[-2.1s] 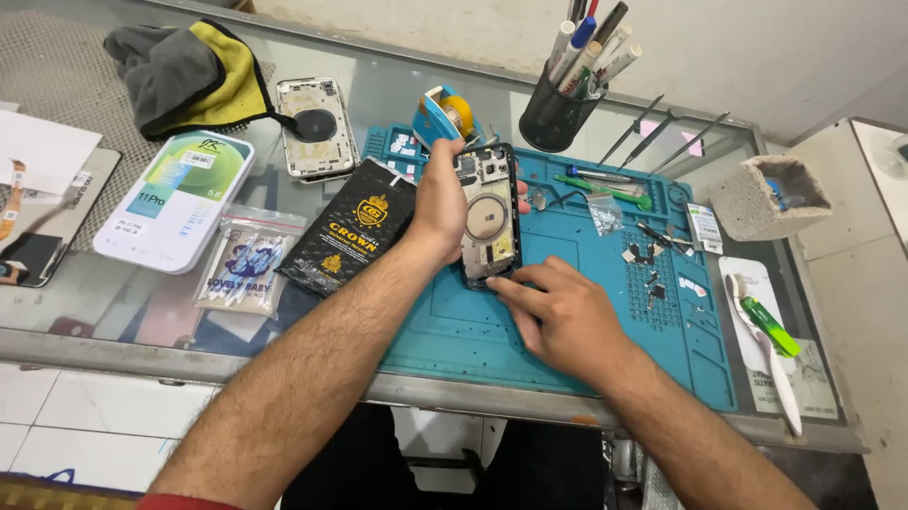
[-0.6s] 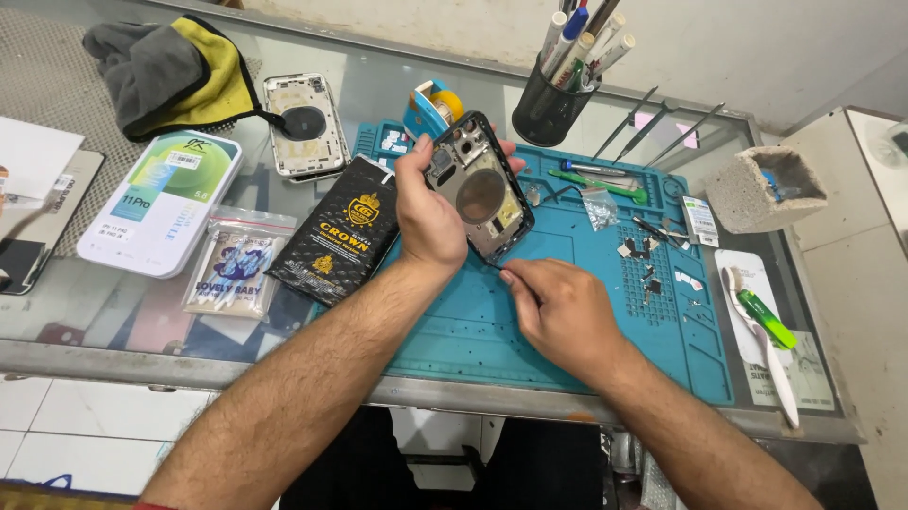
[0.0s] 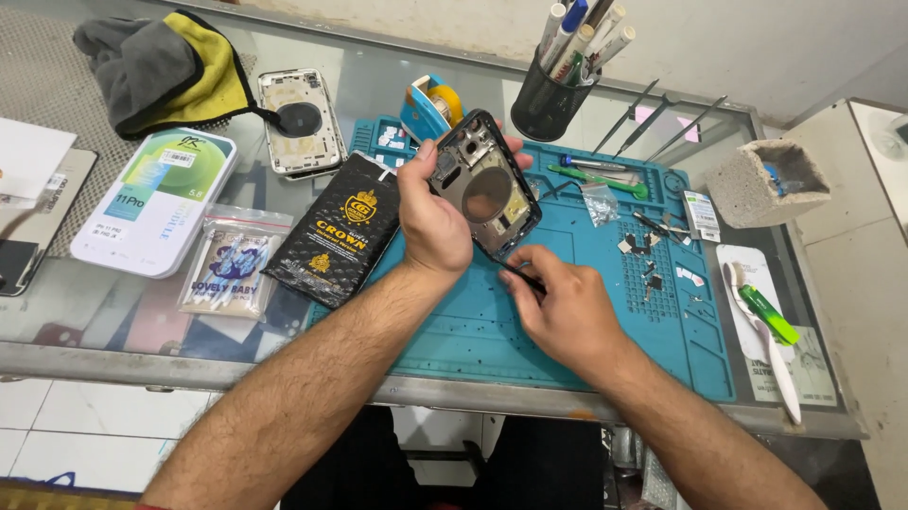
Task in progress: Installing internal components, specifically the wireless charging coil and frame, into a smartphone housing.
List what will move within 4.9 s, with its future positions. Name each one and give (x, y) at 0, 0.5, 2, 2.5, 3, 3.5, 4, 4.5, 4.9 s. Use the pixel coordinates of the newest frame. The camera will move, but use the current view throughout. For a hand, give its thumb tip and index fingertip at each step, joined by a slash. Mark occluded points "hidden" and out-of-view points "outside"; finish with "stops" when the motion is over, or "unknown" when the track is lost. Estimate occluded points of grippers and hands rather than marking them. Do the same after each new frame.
black phone housing with charging coil: (485, 187) (485, 185) (501, 198) (489, 241) (487, 240) (485, 238) (485, 238) (489, 234) (481, 241)
thin black pry tool: (522, 275) (505, 269) (561, 254) (567, 241) (553, 269) (555, 267) (551, 268) (555, 266) (569, 268)
left hand: (431, 146)/(501, 123) (429, 144)/(500, 119) (452, 142)/(520, 127) (471, 222)/(489, 190) (472, 219)/(489, 199) (470, 218)/(486, 197) (470, 216)/(485, 196) (473, 221)/(491, 204) (463, 226)/(479, 206)
right hand: (512, 277)/(511, 264) (505, 271)/(497, 273) (501, 284)/(549, 204) (547, 281)/(545, 205) (586, 270)/(567, 268) (579, 262)/(567, 269) (566, 260)/(564, 267) (572, 259)/(570, 268) (573, 269)/(563, 277)

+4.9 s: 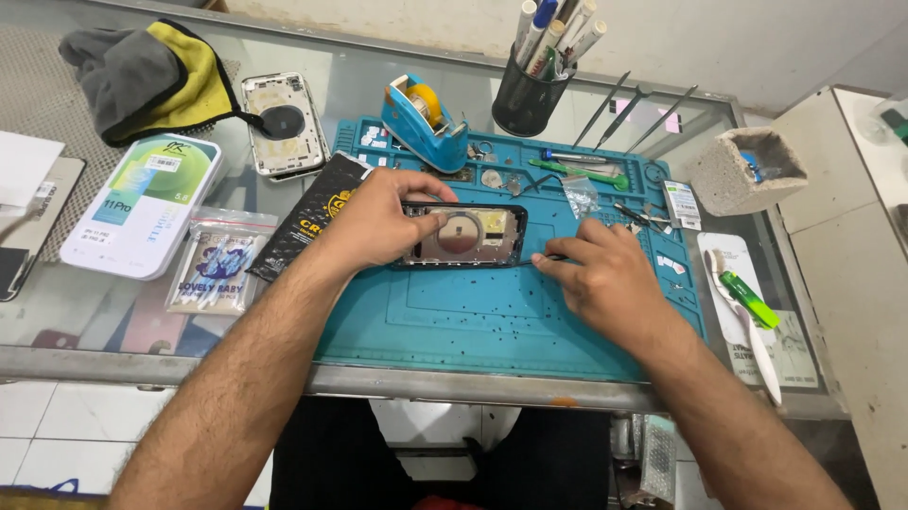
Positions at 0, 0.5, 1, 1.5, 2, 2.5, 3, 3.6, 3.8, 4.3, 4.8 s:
thin black pry tool: (548, 259) (546, 260) (545, 262) (527, 262) (523, 264) (524, 261) (525, 261) (550, 261) stops
right hand: (552, 260)/(542, 269) (553, 265)/(538, 271) (543, 268)/(530, 273) (538, 258)/(524, 255) (545, 260)/(530, 260) (543, 260)/(531, 258) (549, 263)/(533, 258) (554, 268)/(535, 269) (556, 271)/(534, 274) stops

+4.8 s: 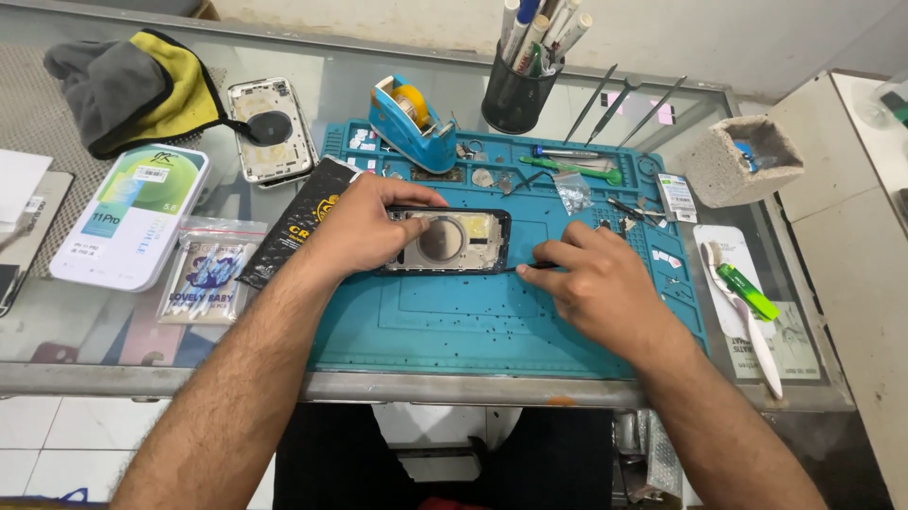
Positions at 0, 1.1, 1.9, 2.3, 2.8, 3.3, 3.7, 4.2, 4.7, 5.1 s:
thin black pry tool: (539, 265) (537, 264) (513, 271) (510, 271) (510, 269) (539, 263) (538, 267) (535, 269) (512, 272) (509, 270)
right hand: (549, 270)/(526, 277) (535, 272)/(511, 272) (527, 270)/(513, 263) (529, 270)/(518, 269) (525, 267)/(517, 264) (533, 271)/(520, 270) (536, 273)/(515, 273) (530, 275)/(505, 274) (520, 276)/(506, 269) (534, 270)/(512, 267)

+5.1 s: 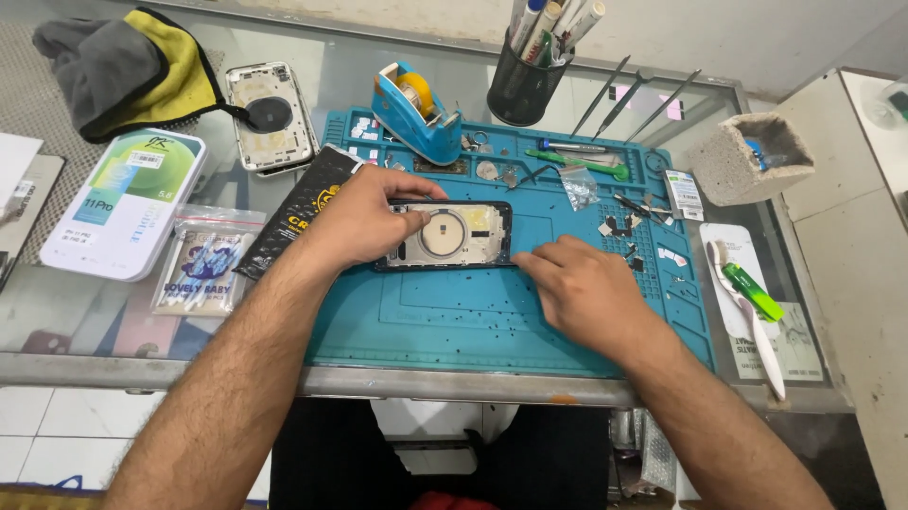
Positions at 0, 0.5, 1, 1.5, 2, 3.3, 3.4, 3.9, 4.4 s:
black phone housing with charging coil: (443, 234) (443, 234) (442, 235) (443, 234) (441, 236) (445, 219) (446, 216) (454, 212) (457, 214)
thin black pry tool: (514, 265) (512, 265) (517, 263) (541, 262) (543, 264) (516, 249) (519, 247) stops
left hand: (425, 215)/(446, 195) (425, 216)/(446, 194) (424, 219)/(445, 197) (425, 217)/(443, 195) (424, 218)/(443, 197) (424, 195)/(442, 169) (424, 194)/(442, 169) (431, 193)/(450, 168) (435, 197)/(454, 173)
right hand: (539, 266)/(517, 262) (538, 263)/(520, 262) (540, 267)/(525, 261) (546, 269)/(523, 268) (546, 270)/(519, 271) (534, 255)/(523, 248) (535, 252)/(525, 248) (531, 249)/(527, 241) (535, 247)/(532, 242)

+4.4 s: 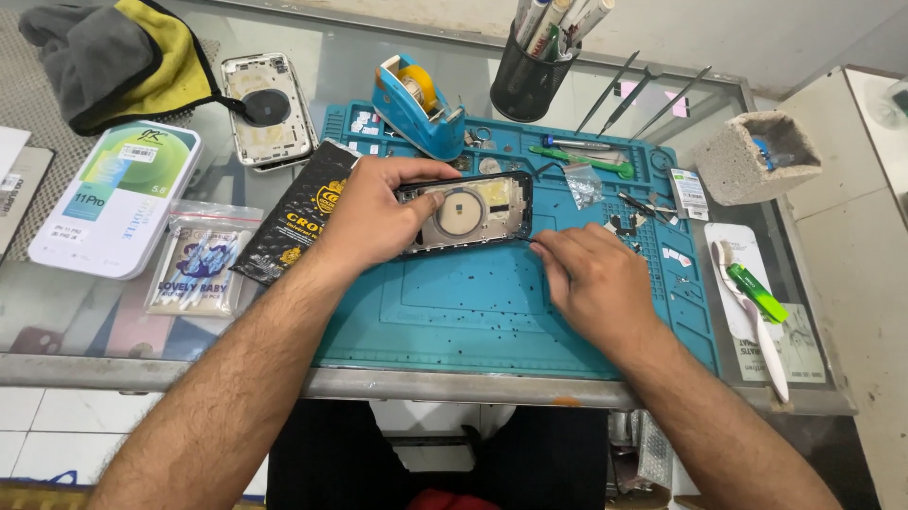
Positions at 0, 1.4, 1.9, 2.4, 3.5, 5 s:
left hand: (439, 194)/(458, 170) (444, 191)/(465, 167) (448, 190)/(467, 164) (446, 198)/(468, 177) (446, 206)/(469, 186) (437, 236)/(468, 176)
right hand: (541, 246)/(537, 242) (542, 242)/(538, 235) (539, 247)/(534, 242) (529, 261)/(518, 256) (551, 252)/(536, 244) (557, 260)/(543, 252)

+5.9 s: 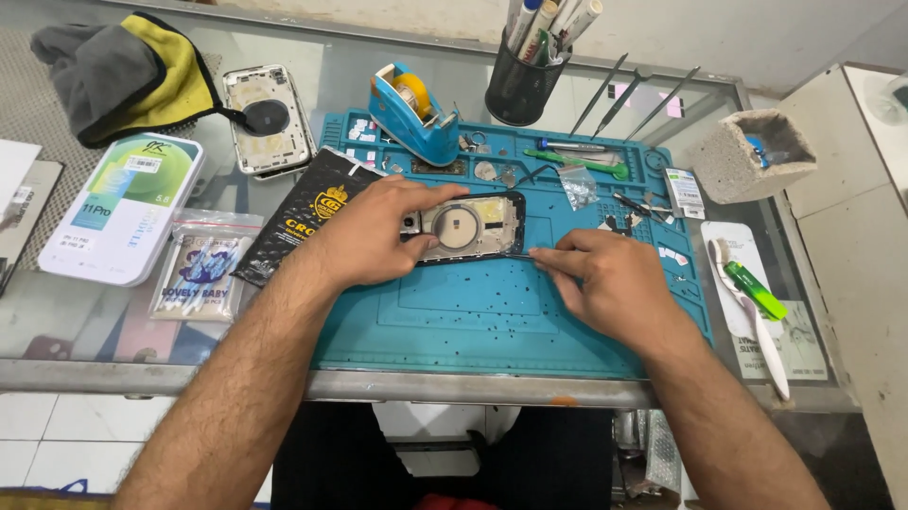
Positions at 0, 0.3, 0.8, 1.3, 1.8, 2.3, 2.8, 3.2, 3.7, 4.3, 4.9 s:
right hand: (549, 259)/(535, 254) (552, 258)/(540, 253) (543, 260)/(529, 257) (539, 257)/(523, 250) (544, 259)/(530, 256) (538, 256)/(535, 250) (540, 254)/(533, 246) (540, 260)/(530, 251) (547, 255)/(527, 254) (535, 260)/(526, 253) (530, 253)/(524, 246)

